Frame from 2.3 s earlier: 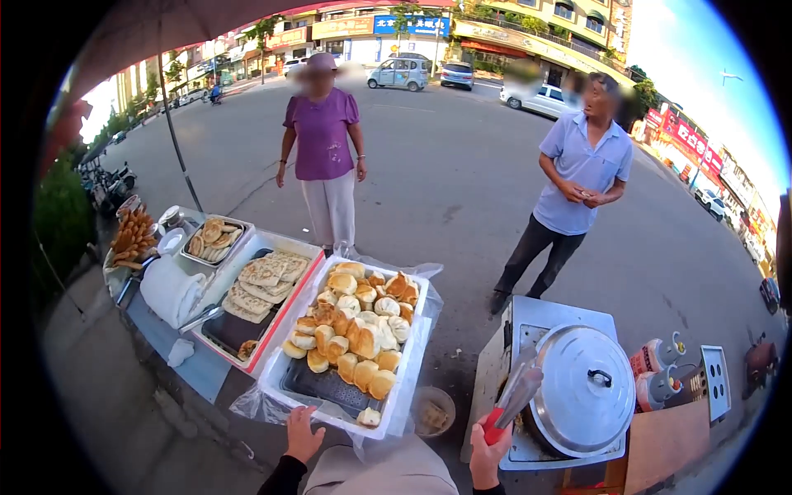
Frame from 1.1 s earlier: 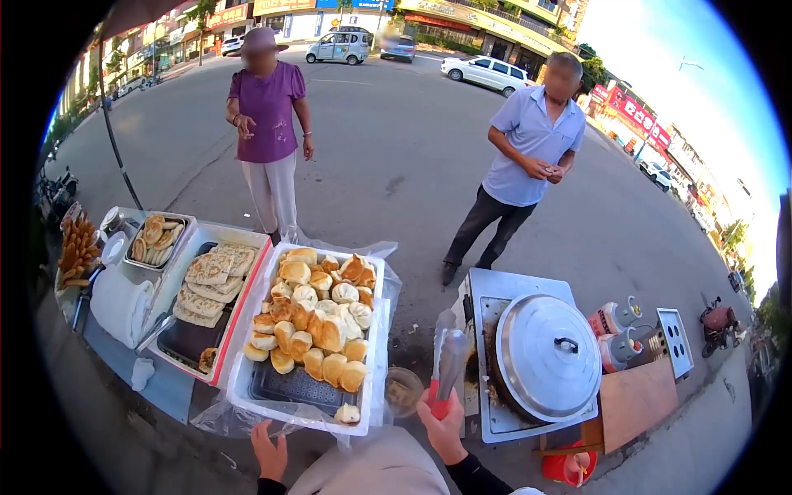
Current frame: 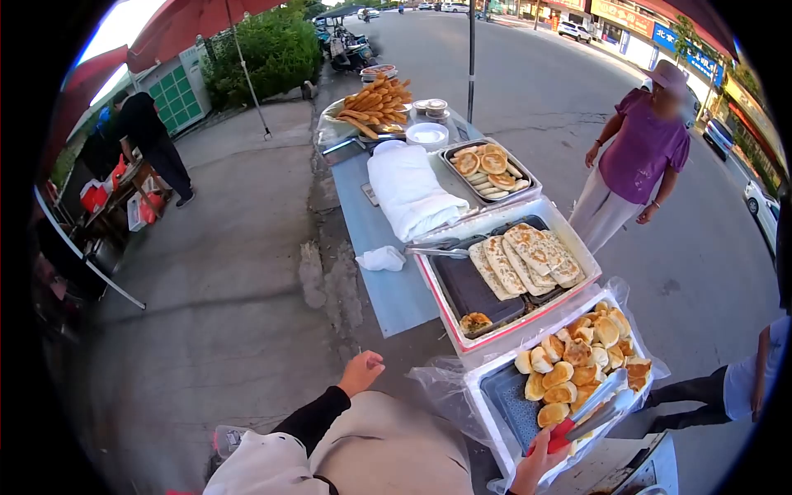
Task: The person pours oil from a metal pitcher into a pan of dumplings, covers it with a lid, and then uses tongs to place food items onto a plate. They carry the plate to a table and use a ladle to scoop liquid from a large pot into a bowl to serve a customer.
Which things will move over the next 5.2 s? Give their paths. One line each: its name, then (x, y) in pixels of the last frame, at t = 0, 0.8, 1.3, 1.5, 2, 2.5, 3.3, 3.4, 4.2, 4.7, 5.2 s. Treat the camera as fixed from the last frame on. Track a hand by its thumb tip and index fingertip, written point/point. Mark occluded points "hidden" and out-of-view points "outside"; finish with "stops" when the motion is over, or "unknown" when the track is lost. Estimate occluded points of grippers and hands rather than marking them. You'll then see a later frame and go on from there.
red-handled metal tongs: (588, 415) (509, 259) (472, 210) (475, 215) (485, 243) (546, 353) (573, 395) (572, 394) (574, 377) (537, 370) (546, 415)
small white plate: hidden (388, 146) (391, 150) (388, 153) (367, 132) (394, 194) (490, 337) (485, 334) (525, 351) (501, 359) (479, 335)
golden pan-fried bun: hidden hidden hidden hidden hidden hidden hidden hidden (564, 345) (501, 345) (465, 315)
oblong browned pan-fried bun: hidden hidden hidden hidden hidden hidden hidden hidden (552, 372) (499, 374) (473, 349)
left hand: (381, 368)/(377, 361) (372, 157)/(369, 164) (380, 157)/(375, 163) (373, 153)/(374, 158) (355, 132)/(352, 127) (367, 195)/(367, 187) (458, 315)/(466, 315) (452, 314)/(459, 314) (499, 339)/(507, 340) (472, 345)/(481, 342) (445, 323)/(453, 318)
right hand: (543, 429)/(556, 423) (461, 282)/(473, 272) (442, 215)/(462, 221) (441, 216)/(454, 221) (452, 243)/(458, 249) (520, 371)/(547, 374) (568, 416)/(585, 408) (568, 417)/(581, 411) (573, 410)/(583, 400) (535, 403)/(555, 392) (537, 439)/(559, 428)

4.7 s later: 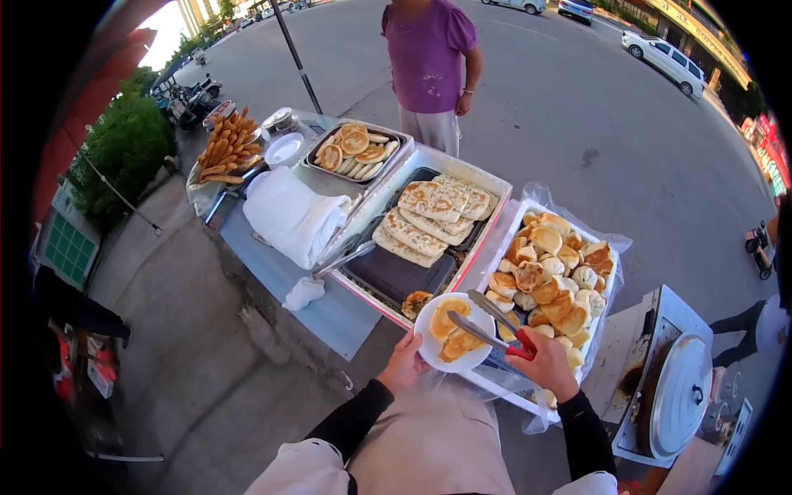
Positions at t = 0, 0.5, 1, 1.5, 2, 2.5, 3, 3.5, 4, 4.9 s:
red-handled metal tongs: (493, 327) (532, 351) (537, 349) (546, 355) (536, 348) (561, 337) (524, 342) (555, 322) (591, 289) (501, 338)
small white plate: (454, 332) (419, 322) (428, 325) (460, 324) (474, 344) (453, 331) (426, 324) (423, 324) (422, 323) (372, 342)
golden pan-fried bun: (448, 317) (397, 309) (410, 310) (447, 308) (464, 314) (434, 310) (400, 306) (397, 305) (397, 305) (341, 331)
oblong browned pan-fried bun: (463, 343) (424, 335) (436, 339) (467, 340) (466, 365) (448, 353) (425, 344) (422, 343) (422, 343) (377, 360)
plump golden pan-fried bun: hidden (512, 325) (517, 328) (522, 316) (490, 338) (463, 324) (429, 313) (426, 312) (428, 312) (370, 330)
small pan-fried bun: hidden hidden hidden hidden (513, 318) (513, 318) (513, 318) (534, 297) (577, 261) hidden
left hand: (420, 333)/(429, 324) (383, 329)/(389, 318) (391, 330)/(399, 320) (424, 325)/(432, 315) (437, 324)/(448, 319) (414, 324)/(422, 314) (388, 322)/(396, 311) (385, 322)/(393, 311) (382, 322)/(390, 312) (336, 353)/(341, 339)
right hand: (510, 358)/(523, 336) (538, 375)/(552, 355) (547, 369)/(556, 358) (554, 383)/(565, 365) (565, 354)/(565, 333) (573, 370)/(584, 339) (529, 364)/(543, 345) (564, 345)/(573, 325) (599, 312)/(609, 291) (515, 353)/(524, 330)

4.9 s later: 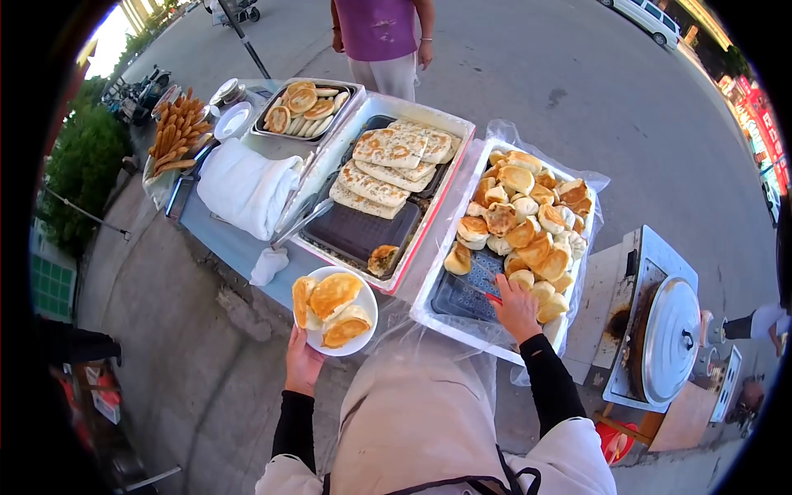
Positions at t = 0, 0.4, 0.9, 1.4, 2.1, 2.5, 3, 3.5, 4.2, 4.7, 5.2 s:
red-handled metal tongs: (476, 288) (508, 282) (560, 258) (542, 276) (550, 321) (556, 342) (546, 354) (520, 329) (421, 286) (463, 223) hidden
small white plate: (335, 311) (336, 314) (348, 303) (354, 297) (365, 292) (388, 290) (393, 296) (376, 296) (375, 252) (430, 284) (571, 432)
golden pan-fried bun: (304, 302) (305, 305) (318, 292) (322, 286) (332, 276) (356, 269) (363, 276) (347, 278) (356, 227) (426, 247) (594, 413)
oblong browned pan-fried bun: (346, 328) (346, 331) (358, 322) (362, 316) (370, 311) (391, 311) (396, 317) (382, 316) (372, 274) (417, 301) (556, 436)
plump golden pan-fried bun: (335, 296) (335, 298) (350, 287) (355, 281) (363, 275) (388, 274) (397, 280) (381, 279) (389, 243) (446, 274) (586, 428)
pale pan-fried bun: (458, 259) (480, 262) (532, 228) (513, 252) (514, 306) (522, 325) (514, 335) (515, 335) (515, 335) (515, 335) hidden
left hand: (302, 327)/(306, 310) (302, 330)/(307, 314) (312, 316)/(318, 302) (317, 311)/(324, 296) (327, 301)/(333, 286) (348, 295)/(355, 280) (354, 301)/(360, 284) (337, 304)/(343, 289) (336, 242)/(349, 234) (398, 263)/(413, 251) (574, 421)/(575, 413)
right hand: (494, 304)/(501, 278) (521, 307)/(529, 287) (572, 290)/(575, 275) (558, 307)/(554, 293) (564, 342)/(569, 324) (567, 365)/(574, 347) (559, 376)/(566, 359) (522, 364)/(541, 337) (417, 300)/(448, 294) (454, 403)/(465, 398) outside

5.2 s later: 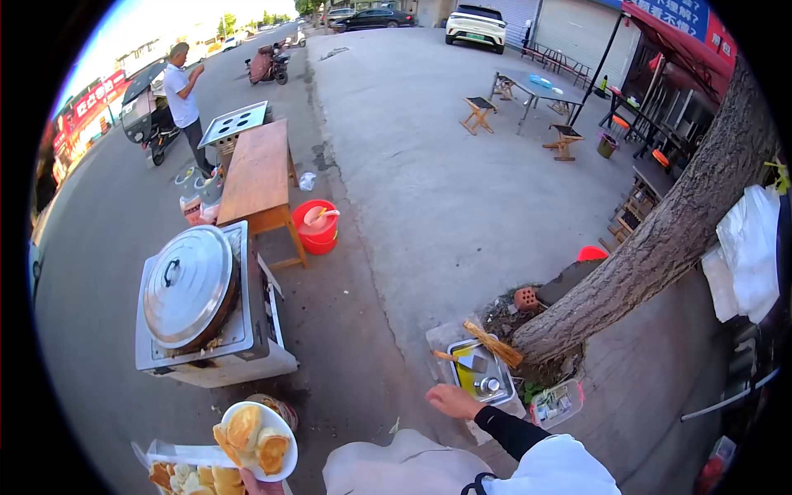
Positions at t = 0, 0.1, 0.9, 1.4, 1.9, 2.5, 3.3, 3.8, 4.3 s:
small white plate: (259, 441) (267, 395) (403, 144) (474, 99) (514, 81) (564, 85) (641, 143) (656, 178) (659, 182)
golden pan-fried bun: (228, 443) (234, 395) (386, 138) (461, 98) (504, 80) (555, 82) (638, 143) (655, 180) (655, 188)
oblong browned pan-fried bun: (272, 452) (278, 408) (400, 160) (475, 110) (513, 90) (561, 91) (638, 144) (651, 177) (652, 182)
plump golden pan-fried bun: (245, 428) (254, 380) (404, 140) (477, 98) (517, 81) (566, 85) (644, 146) (658, 182) (657, 189)
left hand: (242, 470)/(244, 452) (244, 421)/(247, 405) (379, 142)/(383, 145) (457, 98)/(460, 100) (502, 77)/(503, 81) (554, 79)/(555, 83) (634, 138)/(635, 143) (653, 173)/(654, 178) (654, 182)/(652, 184)
right hand: (432, 401)/(429, 398) (433, 380)/(430, 378) (478, 327)/(479, 334) (525, 164)/(525, 165) (547, 218)/(548, 222) (592, 143)/(592, 145) (647, 147)/(647, 149) (656, 182)/(656, 185) (654, 186)/(653, 191)

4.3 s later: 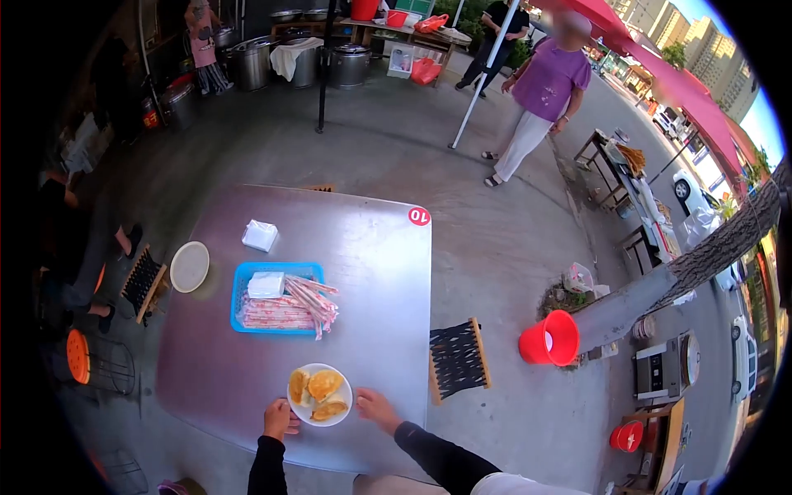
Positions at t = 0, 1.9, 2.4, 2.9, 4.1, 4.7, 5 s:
left hand: (287, 404)/(293, 405) (496, 264)/(486, 261) unknown
right hand: (359, 398)/(354, 392) (573, 252)/(567, 246) unknown

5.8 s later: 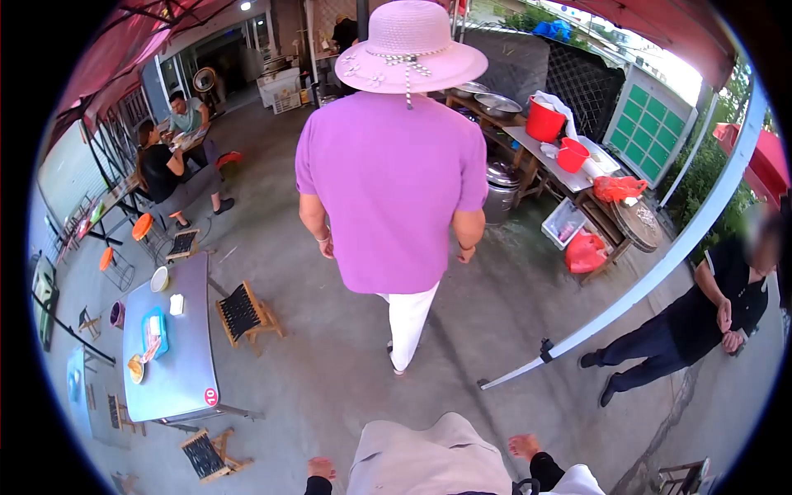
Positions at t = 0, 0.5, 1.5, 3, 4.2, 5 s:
white bowl: hidden hidden hidden (545, 92) (546, 92) (491, 101)
left hand: (328, 464)/(328, 460) (343, 426)/(344, 422) (331, 325)/(334, 320) (508, 164)/(507, 161) (506, 138)/(502, 139) (485, 110)/(482, 114)
right hand: (514, 439)/(508, 441) (512, 428)/(509, 429) (502, 349)/(499, 350) (559, 135)/(557, 136) (558, 97)/(554, 99) (504, 101)/(502, 96)

